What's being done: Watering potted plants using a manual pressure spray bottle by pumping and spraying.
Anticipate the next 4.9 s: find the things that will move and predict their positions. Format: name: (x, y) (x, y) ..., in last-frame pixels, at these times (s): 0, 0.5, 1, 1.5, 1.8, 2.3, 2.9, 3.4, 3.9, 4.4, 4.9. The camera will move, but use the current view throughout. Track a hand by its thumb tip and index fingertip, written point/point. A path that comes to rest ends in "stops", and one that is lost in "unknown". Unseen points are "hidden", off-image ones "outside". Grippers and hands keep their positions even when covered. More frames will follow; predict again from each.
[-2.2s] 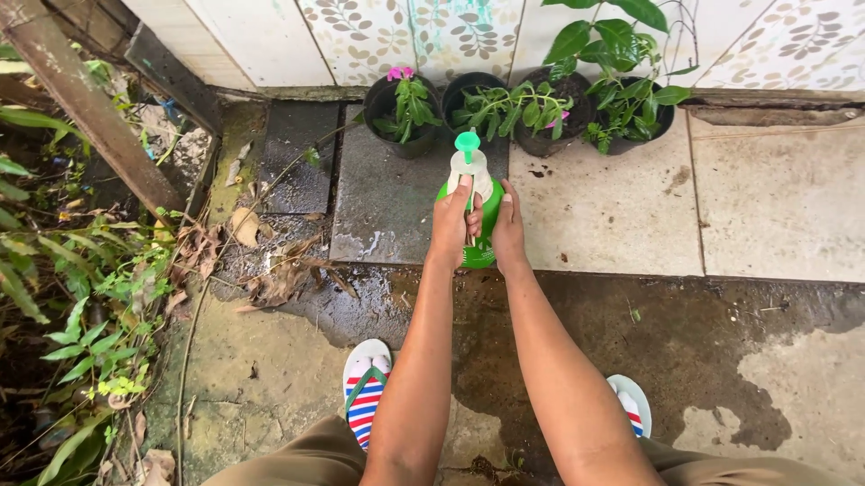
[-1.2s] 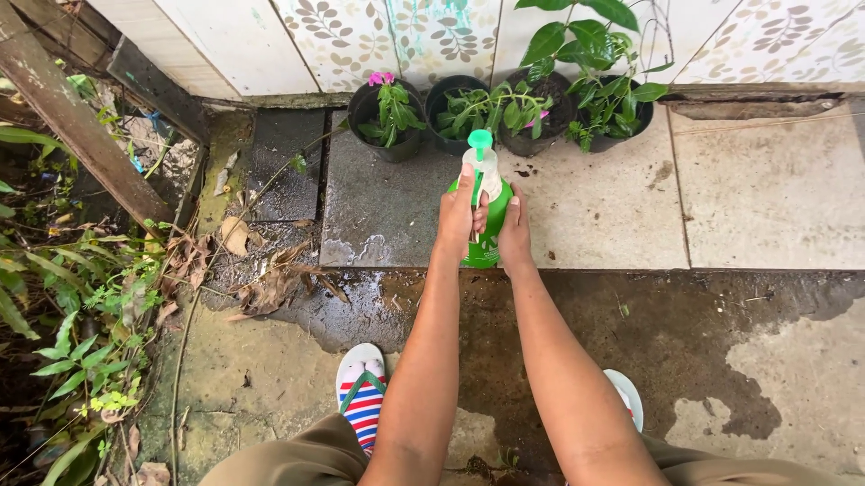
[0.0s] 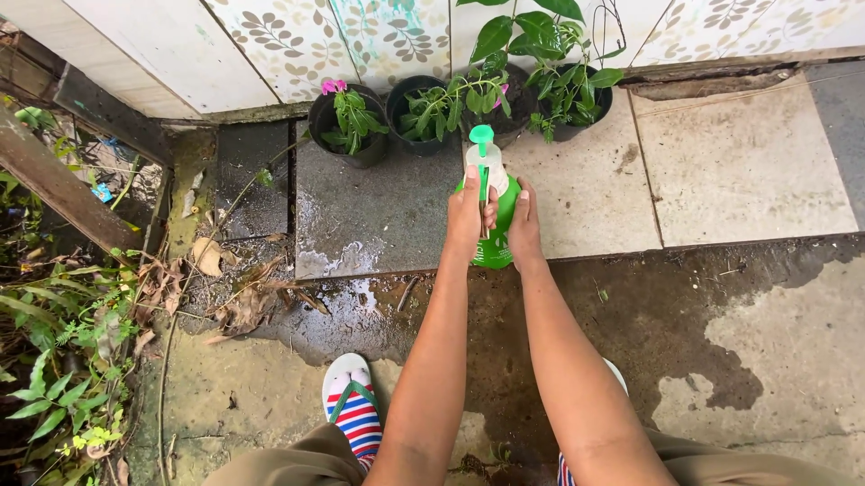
green pressure spray bottle: (488, 204) (491, 205) (492, 205) (508, 201) (527, 198) (536, 196) (538, 195) (538, 194) (538, 194) (485, 200) (481, 202)
left hand: (472, 167)/(498, 199) (486, 168)/(500, 201) (478, 168)/(502, 198) (525, 176)/(541, 192) (547, 166)/(551, 194) (540, 156)/(545, 186) (539, 145)/(558, 178) (537, 162)/(556, 177) (537, 160)/(557, 179) (483, 181)/(500, 187) (474, 181)/(494, 190)
right hand: (526, 190)/(518, 172) (528, 194)/(524, 176) (530, 195)/(525, 177) (551, 196)/(543, 183) (564, 194)/(561, 181) (566, 197)/(572, 181) (567, 198)/(575, 181) (570, 198)/(575, 180) (570, 198)/(577, 181) (518, 194)/(519, 178) (510, 198)/(514, 180)

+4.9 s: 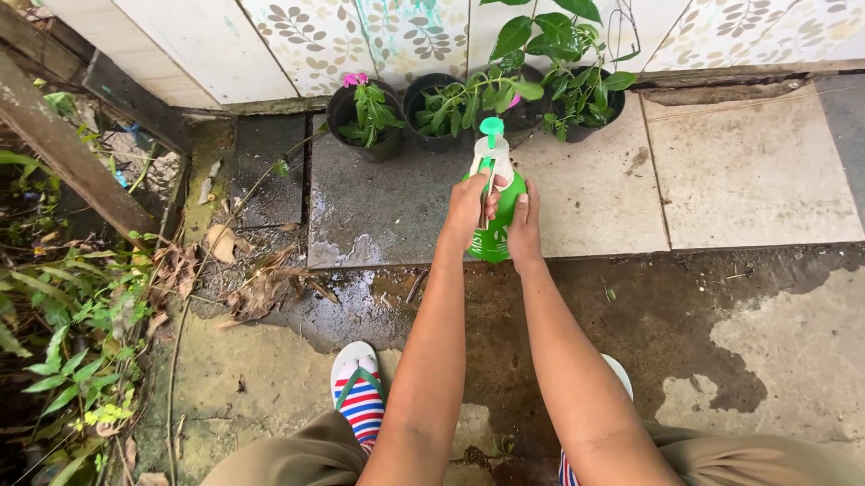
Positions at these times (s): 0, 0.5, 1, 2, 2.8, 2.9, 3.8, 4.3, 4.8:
green pressure spray bottle: (493, 196) (443, 218) (440, 214) (411, 215) (394, 212) (394, 211) (393, 211) (425, 205) (446, 198)
left hand: (487, 174)/(506, 183) (427, 194)/(452, 213) (433, 193)/(453, 203) (392, 185)/(423, 201) (371, 182)/(403, 192) (359, 179)/(403, 190) (363, 178)/(403, 189) (406, 169)/(448, 185) (432, 164)/(459, 179)
right hand: (522, 192)/(526, 176) (471, 206)/(476, 190) (467, 205)/(471, 186) (437, 207)/(441, 187) (421, 204)/(425, 185) (422, 203)/(425, 183) (422, 203)/(425, 183) (459, 200)/(463, 183) (474, 197)/(482, 181)

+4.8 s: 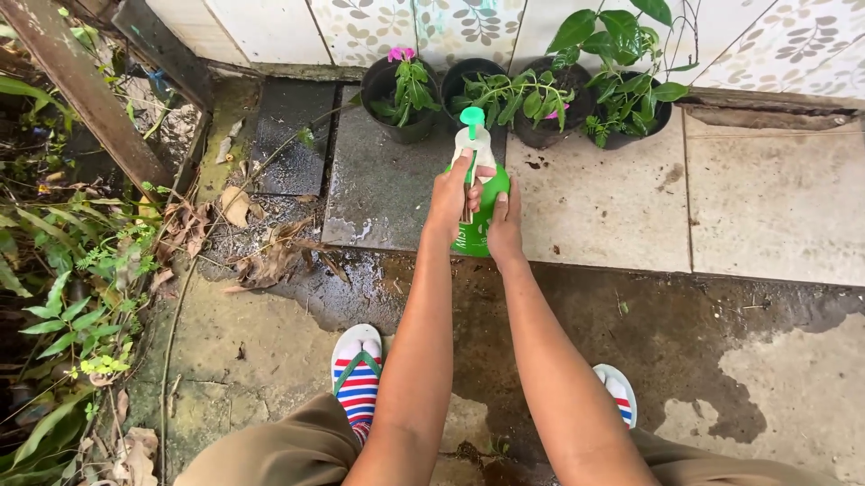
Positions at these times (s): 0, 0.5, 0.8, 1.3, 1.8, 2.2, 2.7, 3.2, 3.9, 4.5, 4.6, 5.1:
green pressure spray bottle: (476, 189) (479, 188) (506, 193) (516, 192) (503, 192) (501, 204) (503, 217) (501, 228) (489, 204) (476, 187) (476, 190) (479, 209)
left hand: (469, 151)/(493, 171) (467, 148)/(499, 172) (524, 162)/(540, 184) (526, 157)/(538, 182) (495, 167)/(497, 178) (498, 194)/(498, 190) (446, 203)/(450, 207) (437, 196)/(433, 191) (436, 161)/(435, 163) (425, 151)/(438, 151) (426, 157)/(439, 156) (446, 163)/(449, 164)
right hand: (504, 192)/(514, 176) (509, 192)/(518, 175) (538, 198)/(544, 183) (542, 202)/(553, 187) (532, 193)/(542, 192) (521, 176)/(504, 182) (484, 203)/(501, 197) (495, 232)/(499, 227) (509, 134)/(500, 172) (492, 151)/(480, 167) (492, 155)/(477, 169) (486, 173)/(470, 186)

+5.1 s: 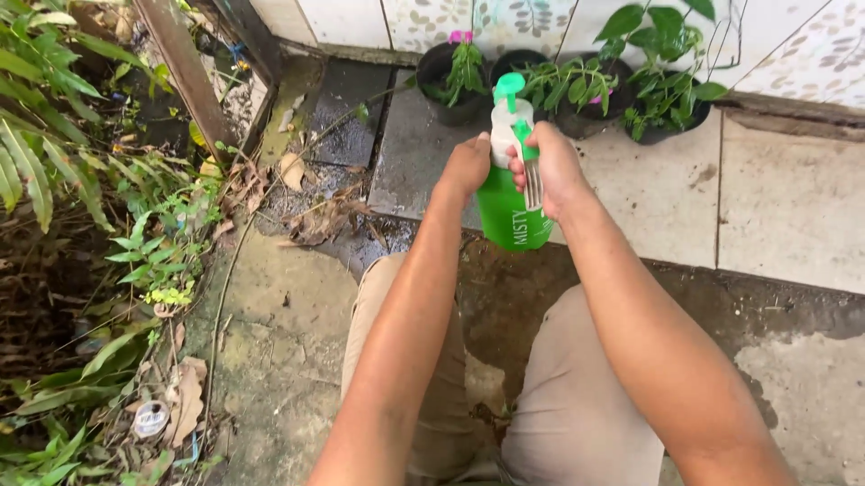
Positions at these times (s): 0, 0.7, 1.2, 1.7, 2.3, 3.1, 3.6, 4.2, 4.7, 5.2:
green pressure spray bottle: (514, 177) (504, 192) (502, 196) (511, 191) (569, 197) (587, 198) (613, 194) (647, 198) (681, 218) (662, 211)
left hand: (488, 133)/(489, 138) (465, 157)/(483, 151) (466, 157)/(488, 156) (472, 153)/(494, 151) (546, 150)/(559, 152) (571, 143)/(572, 149) (597, 150)/(590, 148) (632, 150)/(629, 146) (670, 171)/(669, 169) (649, 162)/(648, 159)
right hand: (525, 139)/(509, 151) (512, 155)/(498, 166) (506, 159)/(493, 169) (510, 153)/(497, 165) (585, 159)/(569, 166) (616, 159)/(593, 165) (641, 158)/(619, 165) (687, 162)/(659, 168) (723, 180)/(693, 184) (702, 170)/(677, 179)

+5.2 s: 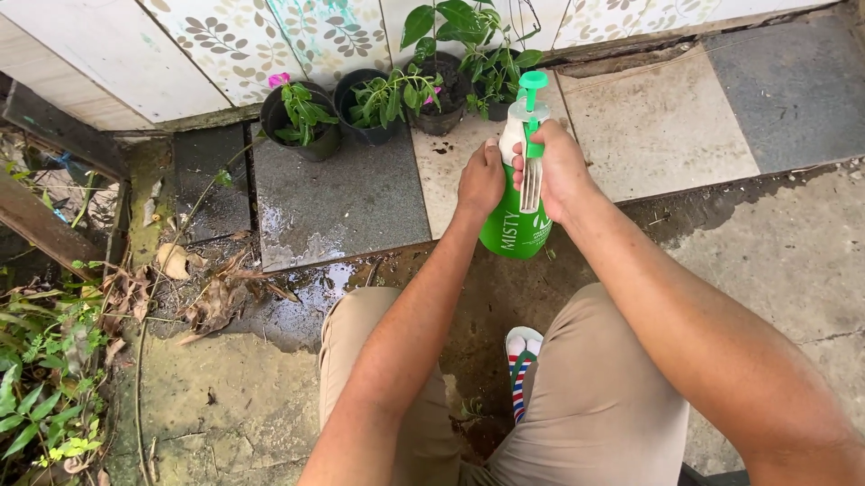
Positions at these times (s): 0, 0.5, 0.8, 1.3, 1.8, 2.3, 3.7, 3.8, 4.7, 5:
green pressure spray bottle: (518, 180) (466, 177) (459, 180) (442, 184) (383, 202) (364, 219) (388, 202) (400, 196) (475, 181) (479, 177)
left hand: (491, 141)/(495, 137) (440, 138)/(444, 136) (430, 141)/(434, 140) (411, 155)/(416, 152) (349, 172)/(357, 169) (329, 205)/(337, 190) (356, 178)/(364, 169) (370, 174)/(378, 165) (448, 152)/(451, 147) (453, 146)/(453, 143)
right hand: (528, 136)/(514, 149) (473, 137)/(463, 148) (463, 145)/(452, 150) (441, 147)/(431, 161) (376, 164)/(369, 177) (354, 185)/(348, 199) (379, 164)/(373, 176) (394, 158)/(387, 170) (477, 140)/(467, 153) (484, 135)/(472, 146)

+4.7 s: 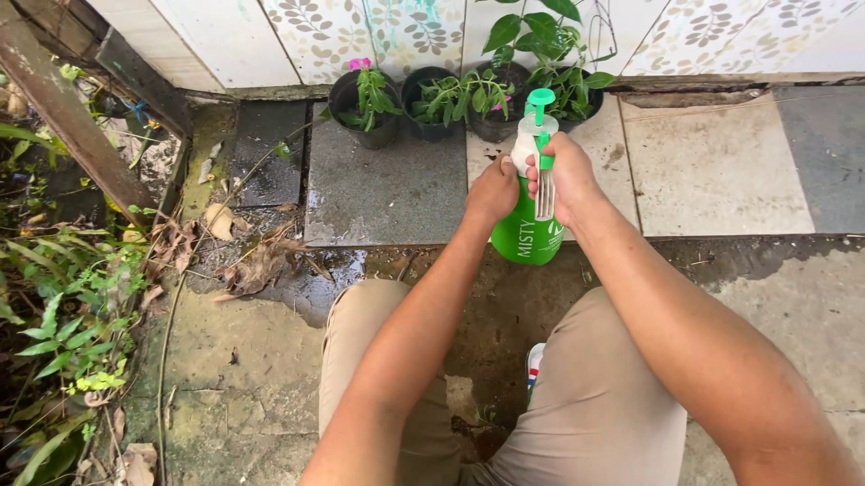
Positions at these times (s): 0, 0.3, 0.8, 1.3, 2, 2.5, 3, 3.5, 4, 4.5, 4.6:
green pressure spray bottle: (528, 189) (534, 186) (531, 186) (556, 182) (553, 181) (502, 182) (480, 183) (466, 185) (407, 197) (420, 199) (424, 194)
left hand: (508, 157)/(508, 153) (515, 152)/(512, 149) (515, 151)/(515, 144) (536, 150)/(540, 140) (536, 148)/(538, 140) (483, 150)/(485, 141) (460, 152)/(463, 145) (441, 162)/(444, 155) (383, 175)/(386, 169) (393, 176)/(397, 173) (402, 172)/(405, 167)
right hand: (541, 149)/(527, 161) (549, 145)/(533, 154) (545, 150)/(532, 154) (581, 142)/(563, 152) (579, 140)/(560, 149) (516, 141)/(504, 149) (487, 146)/(478, 150) (466, 148)/(456, 159) (404, 163)/(395, 174) (414, 164)/(406, 174) (423, 159)/(414, 169)

